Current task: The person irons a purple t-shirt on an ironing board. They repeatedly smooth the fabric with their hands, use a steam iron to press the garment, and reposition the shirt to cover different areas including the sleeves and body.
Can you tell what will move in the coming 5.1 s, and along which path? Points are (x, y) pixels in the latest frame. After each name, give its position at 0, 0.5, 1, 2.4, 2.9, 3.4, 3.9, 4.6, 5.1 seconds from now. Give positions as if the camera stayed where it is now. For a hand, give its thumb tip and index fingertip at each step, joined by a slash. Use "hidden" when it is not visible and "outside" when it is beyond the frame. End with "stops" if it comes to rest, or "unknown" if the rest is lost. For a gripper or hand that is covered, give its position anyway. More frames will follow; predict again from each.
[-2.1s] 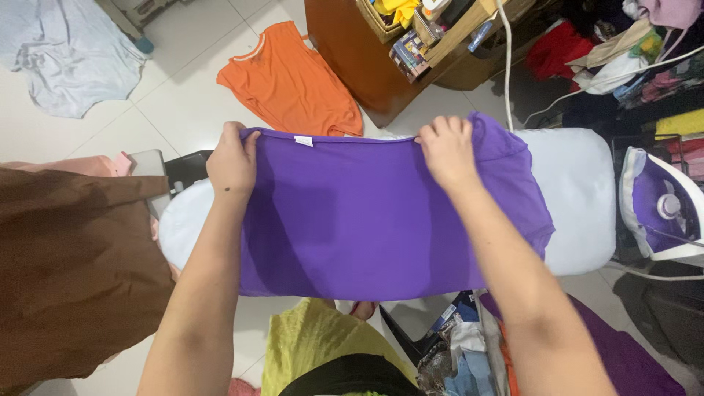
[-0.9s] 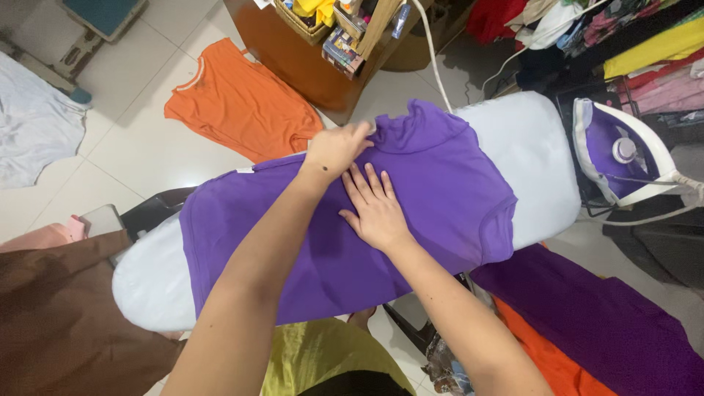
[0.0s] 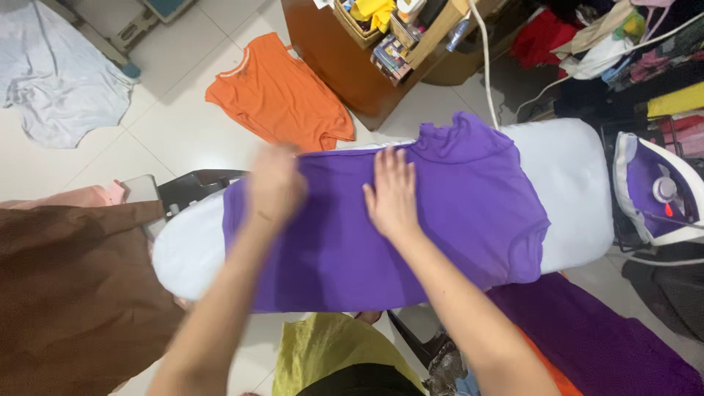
purple t-shirt: (383, 228) (380, 226) (388, 225) (381, 232) (383, 232) (383, 232) (389, 223) (397, 230) (397, 230)
purple and white steam iron: (658, 191) (658, 191) (658, 191) (658, 191) (658, 191) (631, 177) outside (472, 250) (469, 227)
left hand: (291, 174)/(300, 152) (263, 204)/(231, 173) (255, 246)/(228, 225) (236, 177)/(200, 154) (415, 193)/(407, 150) (454, 221)/(455, 189) (468, 156)/(462, 142) (518, 120)/(519, 88) (459, 151)/(470, 144)
right hand: (364, 190)/(378, 156) (336, 210)/(341, 169) (316, 229)/(312, 186) (314, 228)/(306, 188) (568, 194)/(603, 168) (639, 174)/(658, 158) outside (460, 263)/(450, 222) (457, 233)/(450, 194)

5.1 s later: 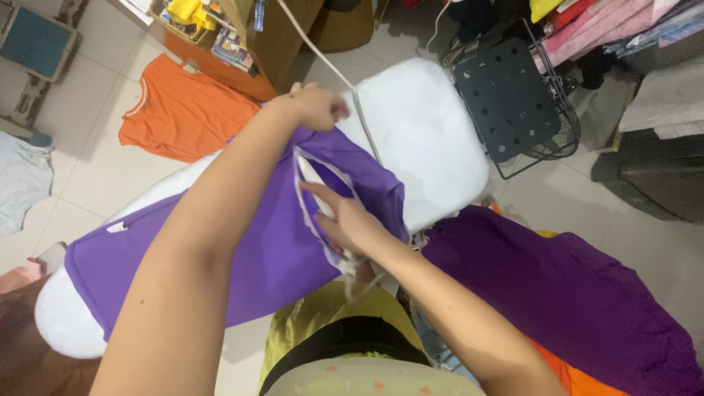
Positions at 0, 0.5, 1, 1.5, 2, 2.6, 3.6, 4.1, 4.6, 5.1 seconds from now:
purple t-shirt: (251, 239) (252, 237) (253, 243) (253, 244) (237, 245) (260, 243) stops
purple and white steam iron: (328, 209) (343, 176) (368, 202) (378, 213) (350, 178) (325, 234) (234, 255) (98, 282) (78, 292) (196, 267)
left hand: (331, 123)/(346, 111) (312, 114)/(323, 105) (311, 111)/(321, 110) (313, 125)/(321, 111) (290, 120)/(287, 101) (254, 226)/(235, 195) (110, 301)/(67, 304) (85, 316)/(65, 321) (86, 313)/(65, 321) (78, 318)/(104, 312)
right hand: (319, 218)/(304, 180) (328, 172)/(332, 134) (352, 206)/(350, 171) (367, 215)/(366, 176) (343, 183)/(337, 129) (331, 246)/(297, 208) (241, 264)/(200, 232) (107, 285)/(57, 270) (82, 293)/(41, 268) (201, 275)/(169, 242)

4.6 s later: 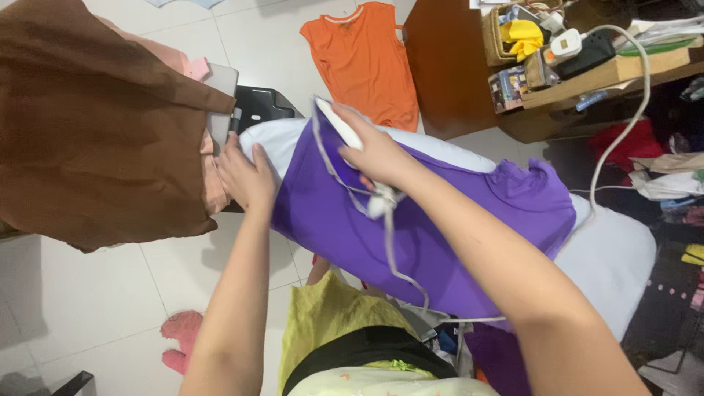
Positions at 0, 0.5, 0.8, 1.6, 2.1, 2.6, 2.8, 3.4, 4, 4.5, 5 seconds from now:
purple t-shirt: (416, 231) (416, 231) (416, 231) (416, 231) (416, 231) (416, 231) (416, 231) (416, 231) (397, 208) (386, 213) (391, 211)
purple and white steam iron: (350, 154) (426, 221) (364, 185) (373, 257) (419, 237) (464, 229) (460, 213) (445, 227) (380, 273) (343, 286) (421, 285)
left hand: (257, 147)/(234, 135) (237, 141)/(243, 152) (243, 142)/(248, 155) (287, 153)/(276, 134) (352, 178)/(339, 140) (353, 179)/(338, 139) (351, 177)/(337, 136) (255, 182)/(213, 165) (272, 235)/(273, 229) (255, 235)/(260, 229) (253, 228)/(254, 227)
right hand: (345, 156)/(333, 106) (422, 227)/(417, 180) (361, 185)/(352, 135) (376, 278)/(344, 241) (417, 245)/(419, 197) (460, 234)/(454, 187) (459, 218)/(443, 172) (439, 232)/(421, 188) (387, 278)/(353, 245) (348, 291)/(315, 260) (419, 274)/(411, 229)

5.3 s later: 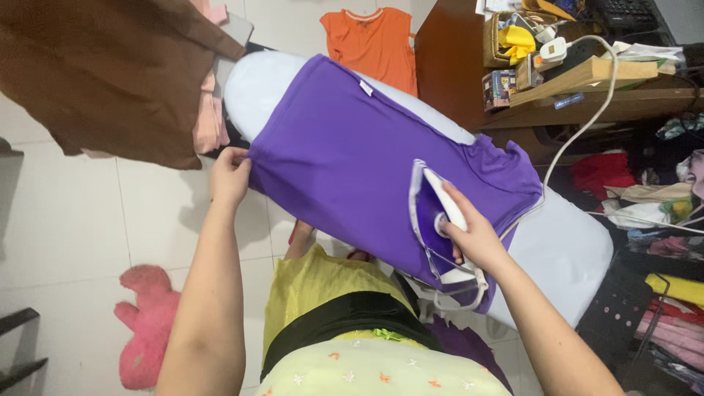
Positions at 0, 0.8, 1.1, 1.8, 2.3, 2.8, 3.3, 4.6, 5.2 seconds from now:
purple t-shirt: (391, 178) (402, 196) (402, 196) (402, 196) (402, 196) (402, 196) (402, 196) (461, 111) (524, 186)
purple and white steam iron: (442, 223) (431, 194) (482, 258) (576, 329) (648, 353) (635, 341) (658, 348) stops
left hand: (247, 160)/(244, 156) (389, 135)/(400, 123) (430, 187)/(446, 155) (429, 191)/(448, 157) (479, 218)/(490, 209) (532, 298)/(540, 296) (409, 167)/(410, 149) (381, 154)/(377, 119) (444, 106)/(455, 99)
right hand: (442, 227)/(444, 183) (419, 194)/(438, 155) (480, 258)/(512, 238) (587, 320)/(597, 300) (646, 351)/(655, 338) (640, 338)/(656, 328) (573, 235)/(577, 225) outside/(688, 154) (675, 268)/(647, 247)

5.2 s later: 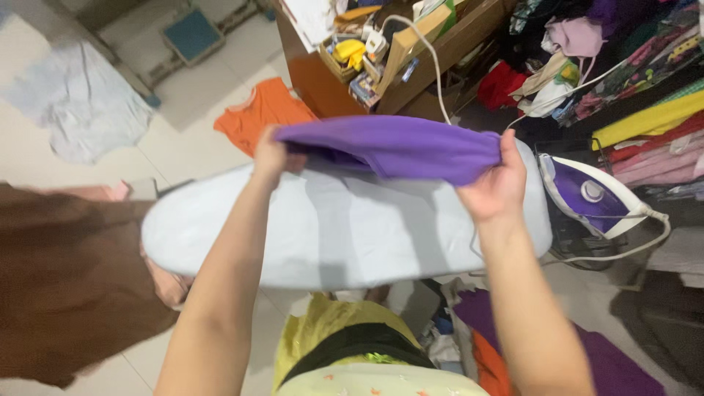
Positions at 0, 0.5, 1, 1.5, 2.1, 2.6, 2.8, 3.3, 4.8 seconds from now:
purple t-shirt: (391, 148) (312, 109) (323, 207) (306, 212) (295, 211) (294, 205) (293, 207) (293, 208) (293, 213)
purple and white steam iron: (588, 196) (588, 196) (588, 196) (588, 196) (588, 196) (588, 196) (588, 196) (588, 196) (526, 170)
left hand: (286, 140)/(292, 129) (207, 108)/(212, 94) (280, 267)/(286, 246) (379, 183)/(381, 175) (392, 181)/(378, 173) (373, 170)/(368, 156) (394, 218)/(401, 210) (399, 236)/(412, 219) (331, 176)/(346, 158)
right hand: (504, 132)/(474, 132) (478, 116)/(476, 103) (444, 221)/(466, 205) (431, 214)/(443, 187) (422, 202)/(434, 190) (437, 211)/(438, 206) (429, 198)/(446, 182) (421, 211)/(418, 198) (533, 188)/(543, 165)

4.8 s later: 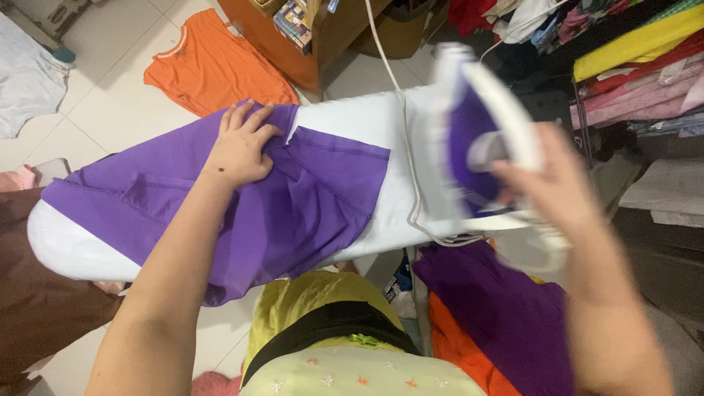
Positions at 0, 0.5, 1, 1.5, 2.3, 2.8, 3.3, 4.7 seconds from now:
purple t-shirt: (231, 200) (224, 201) (225, 204) (224, 199) (221, 200) (216, 203) (210, 206) (205, 214)
purple and white steam iron: (489, 143) (371, 203) (338, 178) (343, 166) (321, 156) (362, 202) (315, 169) (325, 174)
left hand: (263, 158)/(278, 133) (269, 158)/(275, 147) (263, 168)/(259, 156) (273, 169)/(258, 160) (267, 169)/(255, 160) (265, 170)/(253, 162) (263, 171)/(250, 159) (298, 198)/(278, 174)
right hand: (495, 169)/(510, 137) (372, 212)/(361, 169) (334, 189)/(323, 150) (349, 169)/(327, 130) (326, 161)/(298, 121) (379, 209)/(340, 180) (331, 176)/(294, 142) (334, 179)/(303, 145)

